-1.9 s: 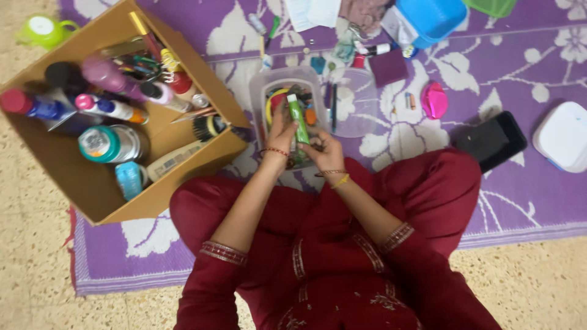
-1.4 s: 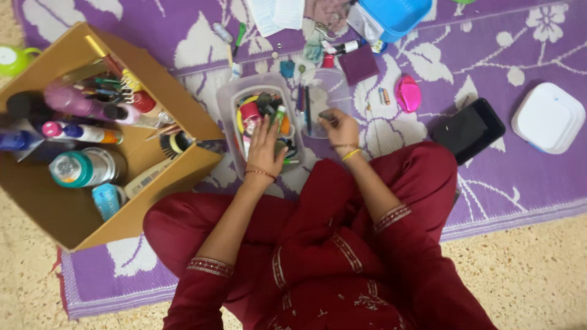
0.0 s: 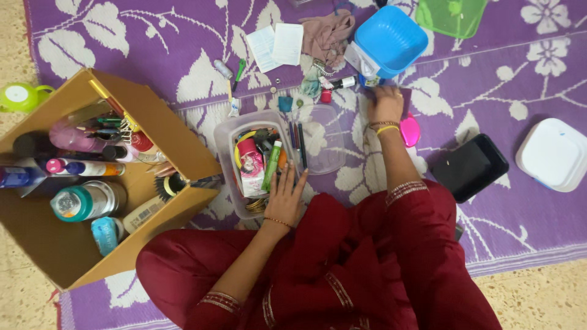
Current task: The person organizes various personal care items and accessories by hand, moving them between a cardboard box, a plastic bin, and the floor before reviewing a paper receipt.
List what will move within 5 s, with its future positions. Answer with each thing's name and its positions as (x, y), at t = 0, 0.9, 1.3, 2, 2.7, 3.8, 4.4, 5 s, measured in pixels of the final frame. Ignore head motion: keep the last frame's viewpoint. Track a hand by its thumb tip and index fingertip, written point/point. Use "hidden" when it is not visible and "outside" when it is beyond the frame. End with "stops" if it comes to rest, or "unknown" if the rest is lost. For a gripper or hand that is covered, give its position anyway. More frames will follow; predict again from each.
large clear plastic bin: (257, 164) (257, 164) (257, 164) (257, 164) (257, 164) (283, 191) (292, 195) (295, 192)
small clear plastic container: (318, 139) (318, 139) (318, 139) (318, 139) (318, 139) (337, 152) (346, 144) (346, 144)
round blue tin: (371, 82) (365, 113) (371, 123) (376, 126) stops
left hand: (300, 199)/(304, 169) (300, 198)/(302, 168) (300, 193)/(305, 167) (249, 167)/(247, 157) (257, 174)/(254, 167) (314, 227)/(331, 205) (324, 236)/(336, 205) (326, 221)/(330, 213)
right hand: (374, 100)/(374, 88) (363, 126)/(367, 117) (361, 138)/(367, 127) (339, 152)/(342, 148) (290, 187)/(286, 186) (334, 151)/(343, 151) (284, 114)/(280, 96) (290, 96)/(296, 93)

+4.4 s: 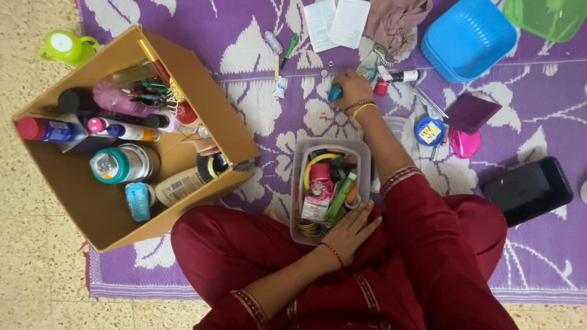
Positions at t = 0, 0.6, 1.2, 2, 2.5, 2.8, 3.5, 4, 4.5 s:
small metal ring: (330, 64) (330, 64) (337, 112) (346, 180) (368, 180) (367, 181) hidden hidden hidden
left hand: (358, 243)/(380, 216) (368, 231)/(373, 224) (357, 209)/(363, 204) (339, 190)/(339, 178) (336, 189)/(329, 190) (339, 190)/(336, 186) (355, 179)/(351, 174) (359, 167)/(361, 165) (352, 163)/(355, 156)
right hand: (336, 103)/(337, 83) (348, 84)/(354, 82) (337, 76)/(338, 75) (349, 188)/(347, 185) (372, 191)/(372, 182) (371, 191)/(372, 184) (368, 182)/(368, 173) (379, 170)/(380, 164) (391, 152)/(395, 150)

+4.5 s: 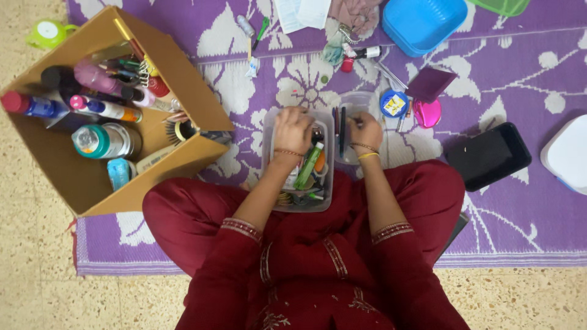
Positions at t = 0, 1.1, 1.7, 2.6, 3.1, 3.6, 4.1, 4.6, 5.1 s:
small teal cap: hidden hidden hidden (361, 135) (355, 132) (347, 120) (350, 125) (354, 148) (354, 148)
red nail polish bottle: (347, 64) (336, 81) (344, 125) (371, 109) (357, 104) stops
left hand: (309, 128)/(311, 121) (305, 126)/(304, 114) (332, 138)/(322, 137) (330, 154)/(326, 135) (290, 143)/(284, 128) (308, 148)/(306, 132) (348, 137)/(351, 114) (342, 125)/(334, 103) (268, 136)/(258, 118)
right hand: (349, 119)/(354, 118) (335, 106)/(337, 91) (341, 129)/(341, 118) (379, 110)/(381, 101) (355, 136)/(366, 124) (343, 128)/(348, 118) (360, 131)/(360, 125) (353, 125)/(356, 118) (340, 125)/(345, 121)

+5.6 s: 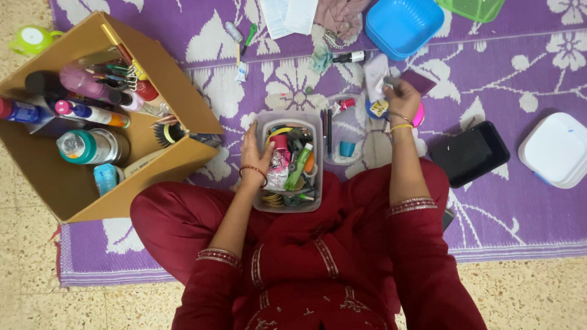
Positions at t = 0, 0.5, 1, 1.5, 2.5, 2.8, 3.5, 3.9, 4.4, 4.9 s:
white paper receipt: (377, 76) (376, 95) (340, 127) (331, 137) (341, 102) (343, 131) (341, 134) stops
left hand: (272, 143)/(253, 122) (291, 133)/(281, 116) (323, 124)/(321, 110) (299, 121)/(300, 109) (287, 137)/(283, 130) (314, 181)/(310, 167) (321, 186)/(318, 175) stops
right hand: (384, 88)/(388, 79) (373, 102)/(393, 96) (354, 125)/(367, 113) (377, 109)/(378, 101) (384, 115)/(388, 98) (388, 111)/(392, 98) (394, 109)/(389, 99) stops

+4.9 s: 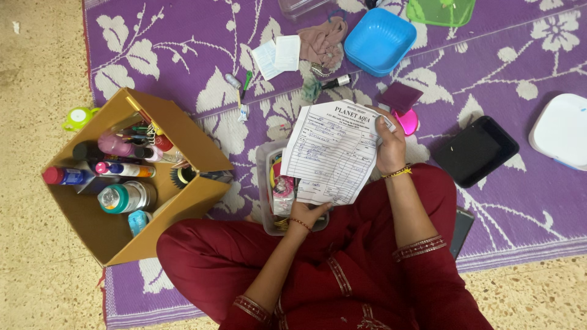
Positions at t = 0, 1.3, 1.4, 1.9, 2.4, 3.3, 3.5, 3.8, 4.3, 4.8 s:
right hand: (381, 118)/(368, 111) (386, 116)/(370, 110) (386, 116)/(370, 110) (385, 118)/(370, 111) (383, 117)/(368, 112) (383, 117)/(364, 113) (384, 117)/(365, 113) (385, 117)/(365, 113) (387, 118)/(365, 114) (390, 122)/(359, 122)

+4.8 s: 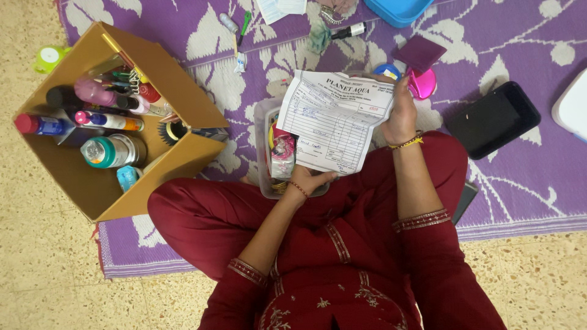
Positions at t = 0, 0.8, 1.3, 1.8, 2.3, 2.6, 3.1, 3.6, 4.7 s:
white paper receipt: (334, 121) (336, 144) (323, 143) (303, 146) (301, 150) (298, 144) (317, 122) (364, 109) (356, 107)
left hand: (335, 175)/(331, 159) (330, 174)/(326, 157) (302, 146)/(304, 139) (291, 142)/(291, 136) (289, 136)/(287, 144) (281, 135)/(284, 135) (284, 127)/(290, 132) (217, 142)/(273, 113) (263, 149)/(259, 151)
right hand: (409, 80)/(372, 78) (362, 99)/(347, 91) (334, 118)/(326, 111) (301, 147)/(301, 136) (300, 142)/(307, 142) (305, 143)/(299, 133) (329, 119)/(334, 125) (373, 113)/(380, 101) (413, 86)/(425, 70)

